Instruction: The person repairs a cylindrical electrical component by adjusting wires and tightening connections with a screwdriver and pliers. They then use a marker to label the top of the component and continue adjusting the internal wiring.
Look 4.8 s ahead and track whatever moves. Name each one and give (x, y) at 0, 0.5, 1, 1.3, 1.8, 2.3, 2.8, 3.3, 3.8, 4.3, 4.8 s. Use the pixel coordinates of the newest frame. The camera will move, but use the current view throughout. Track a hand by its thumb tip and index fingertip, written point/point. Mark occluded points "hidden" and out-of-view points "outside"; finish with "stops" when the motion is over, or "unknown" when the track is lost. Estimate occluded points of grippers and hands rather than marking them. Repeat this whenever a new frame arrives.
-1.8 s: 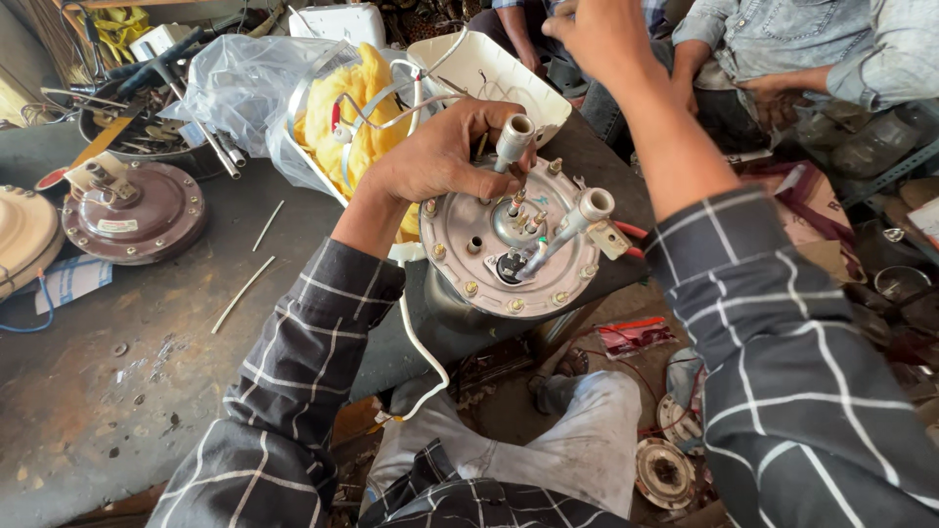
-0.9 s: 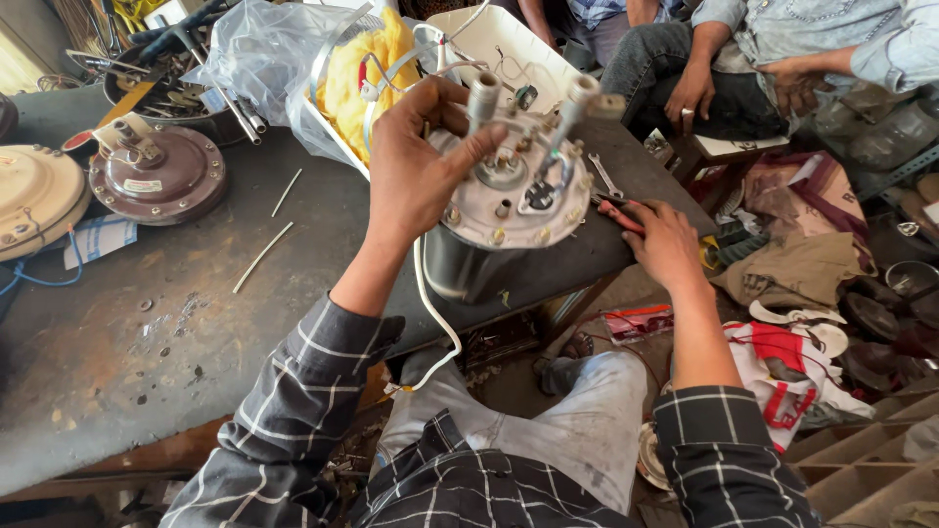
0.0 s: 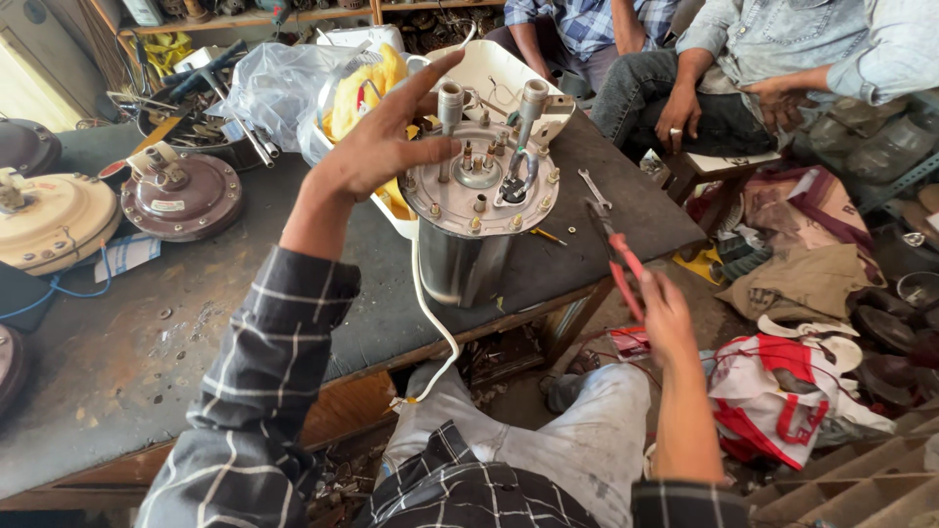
steel cylindrical heater tank with pipes: (478, 198) (489, 193) (498, 218) (526, 293) (487, 466) (440, 475) (428, 470) (424, 457) (412, 456) (422, 454) (442, 452)
red-handled pliers: (619, 255) (655, 320) (625, 404) (651, 409) (577, 255) (561, 235) stops
wooden drawer: (546, 311) (546, 311) (546, 311) (546, 311) (546, 311) (546, 311) (544, 327) (566, 322) (566, 326) (565, 334) (586, 352)
pile of banknotes: hidden hidden hidden hidden hidden hidden hidden (528, 332) (528, 332) (528, 332) (543, 352)
left hand: (461, 158)/(459, 47) (483, 148)/(489, 60) (470, 154)/(462, 47) (484, 231)/(476, 101) (467, 430)/(461, 309) (399, 456)/(403, 351) (388, 452)/(397, 355) (381, 446)/(394, 353) (372, 445)/(384, 355) (382, 442)/(398, 351) (404, 437)/(423, 350)
right hand: (647, 276)/(636, 275) (620, 359)/(628, 348) (603, 429)/(603, 420) (622, 426)/(621, 417) (569, 291)/(574, 269) (550, 315)/(538, 306) (527, 354)/(530, 331) (544, 376)/(549, 356) (450, 416)/(437, 389) (498, 390)/(506, 368) (532, 370)/(531, 349)

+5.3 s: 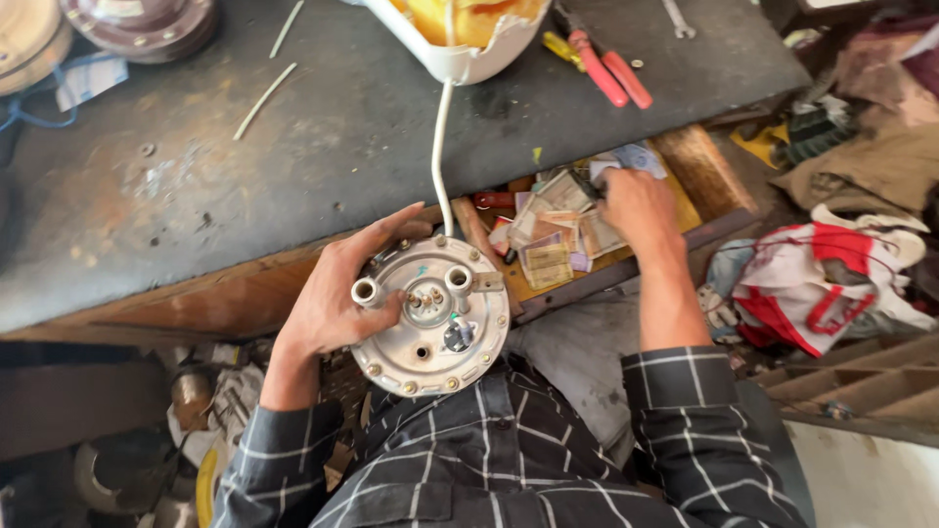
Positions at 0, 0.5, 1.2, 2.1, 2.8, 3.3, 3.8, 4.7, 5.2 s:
steel cylindrical heater tank with pipes: (430, 315) (423, 314) (463, 376) (463, 376) (450, 371) (433, 342) (423, 339) stops
black marker with pale label: (590, 186) (611, 183) (465, 254) (465, 268) (510, 241) (607, 285) (559, 318) (521, 318) (512, 325)
black marker cap: hidden hidden (433, 239) (421, 265) (409, 266) (374, 262) (361, 266) stops
left hand: (389, 301)/(416, 203) (396, 318)/(414, 205) (468, 254)/(459, 254) (442, 251)/(447, 275) (408, 250)/(439, 274) (377, 250)/(406, 254) (366, 267)/(383, 251) stops
right hand: (603, 200)/(606, 178) (609, 194)/(614, 180) (469, 262)/(448, 223) (467, 274)/(468, 252) (501, 245)/(513, 238) (613, 292)/(609, 265) (526, 322)/(529, 308) (490, 323)/(496, 307) (482, 328)/(491, 311)

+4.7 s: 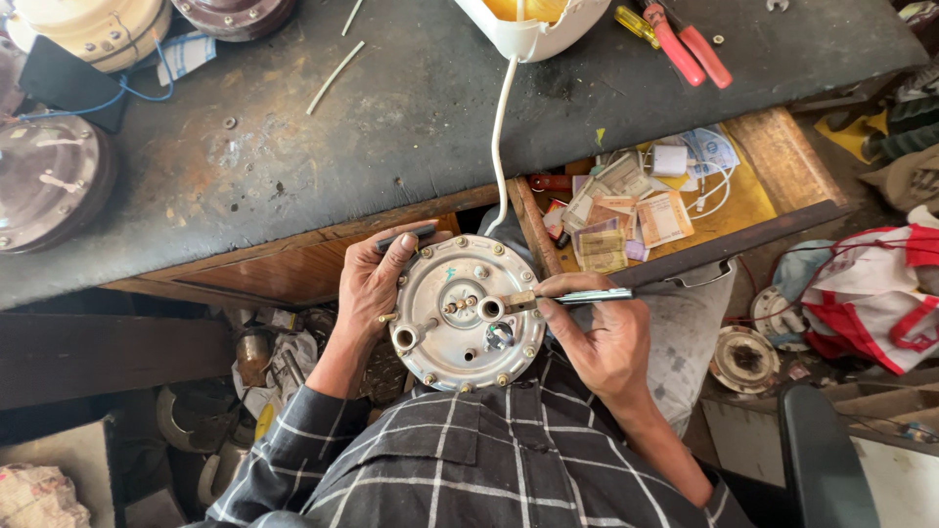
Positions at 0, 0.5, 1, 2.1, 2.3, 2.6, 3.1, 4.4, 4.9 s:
black marker with pale label: (575, 298) (565, 304) (566, 309) (579, 289) (583, 289) (575, 289) (566, 304) (581, 312) (620, 284)
right hand: (541, 303)/(548, 286) (532, 307)/(543, 290) (530, 310)/(542, 295) (543, 298)/(547, 284) (542, 297)/(546, 283) (540, 300)/(545, 285) (535, 306)/(546, 292) (547, 303)/(562, 292) (584, 284)/(591, 274)

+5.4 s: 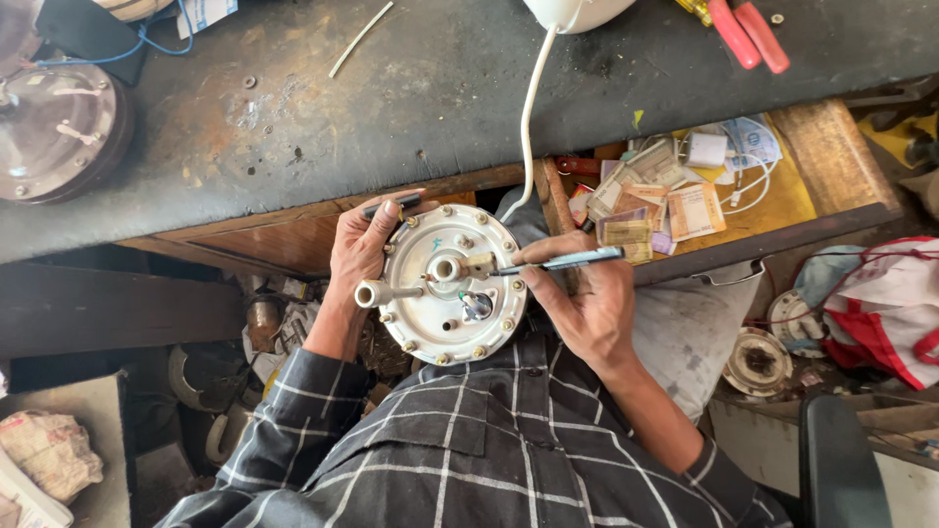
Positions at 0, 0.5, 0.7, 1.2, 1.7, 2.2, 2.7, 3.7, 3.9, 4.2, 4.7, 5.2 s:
steel cylindrical heater tank with pipes: (452, 285) (440, 281) (439, 283) (438, 282) (437, 280) (439, 283) (441, 282) (381, 277) stops
black marker with pale label: (560, 261) (538, 248) (540, 250) (533, 252) (533, 251) (499, 238) (544, 220) (492, 239) (489, 236) stops
black marker cap: (393, 205) (382, 201) (382, 204) (382, 204) (381, 201) (381, 203) (385, 203) (337, 202) stops
left hand: (394, 205)/(416, 195) (382, 201)/(405, 195) (382, 201)/(404, 195) (382, 201)/(404, 195) (380, 202)/(404, 194) (380, 200)/(405, 197) (383, 201)/(407, 196) (315, 202)/(348, 196) stops
right hand: (528, 267)/(531, 256) (498, 258)/(508, 246) (501, 260)/(509, 247) (499, 260)/(507, 251) (496, 264)/(505, 252) (485, 260)/(494, 240) (513, 242)/(518, 231) (463, 251)/(477, 238) (458, 249)/(473, 237) stops

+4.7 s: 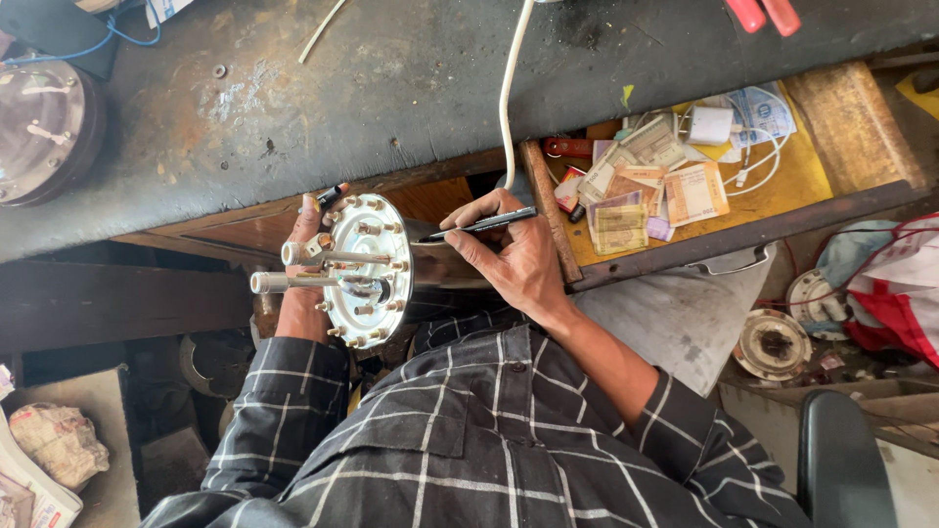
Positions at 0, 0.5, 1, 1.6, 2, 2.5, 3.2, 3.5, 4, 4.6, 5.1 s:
steel cylindrical heater tank with pipes: (376, 271) (373, 271) (375, 268) (374, 269) (376, 270) (392, 285) (417, 301) (434, 296) (462, 300) (466, 291) (462, 301)
wooden drawer: (716, 173) (716, 173) (716, 173) (716, 173) (716, 173) (716, 173) (716, 173) (716, 173) (716, 173) (709, 187) (694, 163)
black marker with pale label: (481, 224) (480, 226) (483, 225) (487, 225) (491, 223) (486, 189) (416, 186) (432, 173) (563, 155) (552, 189) (552, 189)
black marker cap: (327, 195) (326, 195) (325, 193) (324, 195) (324, 196) (338, 195) (364, 199) (379, 188) (498, 147) hidden hidden
left hand: (305, 198)/(341, 190) (302, 197)/(338, 189) (301, 196)/(338, 187) (300, 197)/(337, 189) (299, 197)/(336, 189) (313, 194)/(358, 198) (347, 191)/(374, 206) (367, 184)/(399, 192) (431, 204)/(448, 176) (445, 194)/(461, 172) (443, 198)/(461, 174)
right hand: (449, 238)/(464, 227) (449, 240)/(465, 232) (449, 239)/(464, 227) (450, 236)/(465, 226) (455, 235)/(470, 226) (459, 192)/(457, 180) (392, 201)/(389, 185) (406, 185)/(404, 173) (545, 162)/(537, 142) (623, 295)/(742, 262) (573, 230)/(673, 192)

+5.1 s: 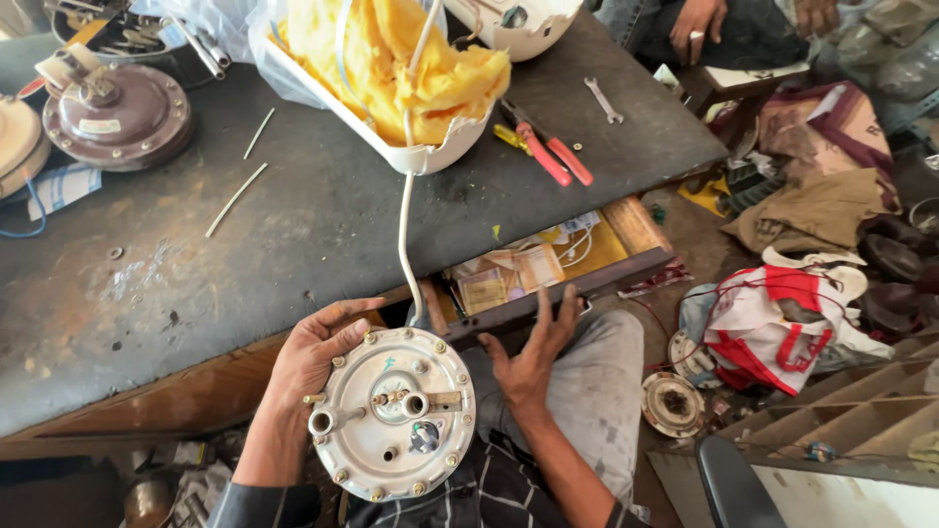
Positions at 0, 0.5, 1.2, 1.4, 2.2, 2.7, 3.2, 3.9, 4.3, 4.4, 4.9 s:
wooden drawer: (546, 268) (550, 277) (549, 270) (550, 275) (550, 275) (550, 275) (550, 275) (570, 282) (546, 263) (542, 252) (513, 238)
slim black pen: hidden hidden hidden hidden (528, 289) (561, 281) (616, 271) (616, 271) (616, 271) hidden hidden
left hand: (366, 324)/(379, 302) (357, 330)/(369, 307) (355, 329)/(367, 307) (356, 331)/(368, 310) (356, 331)/(369, 308) (356, 330)/(368, 307) (355, 329)/(366, 304) (346, 324)/(359, 300) (359, 321)/(372, 298) (364, 320)/(376, 296) (356, 344)/(379, 293)
right hand: (479, 332)/(543, 290) (553, 336)/(577, 321) (583, 308)/(564, 312) (545, 325)/(552, 332) (569, 282)/(572, 265) (595, 279)/(594, 257) (632, 289)/(661, 276) (623, 334)/(647, 311) (587, 284)/(611, 266) (568, 262)/(597, 243) (622, 146)/(627, 128)

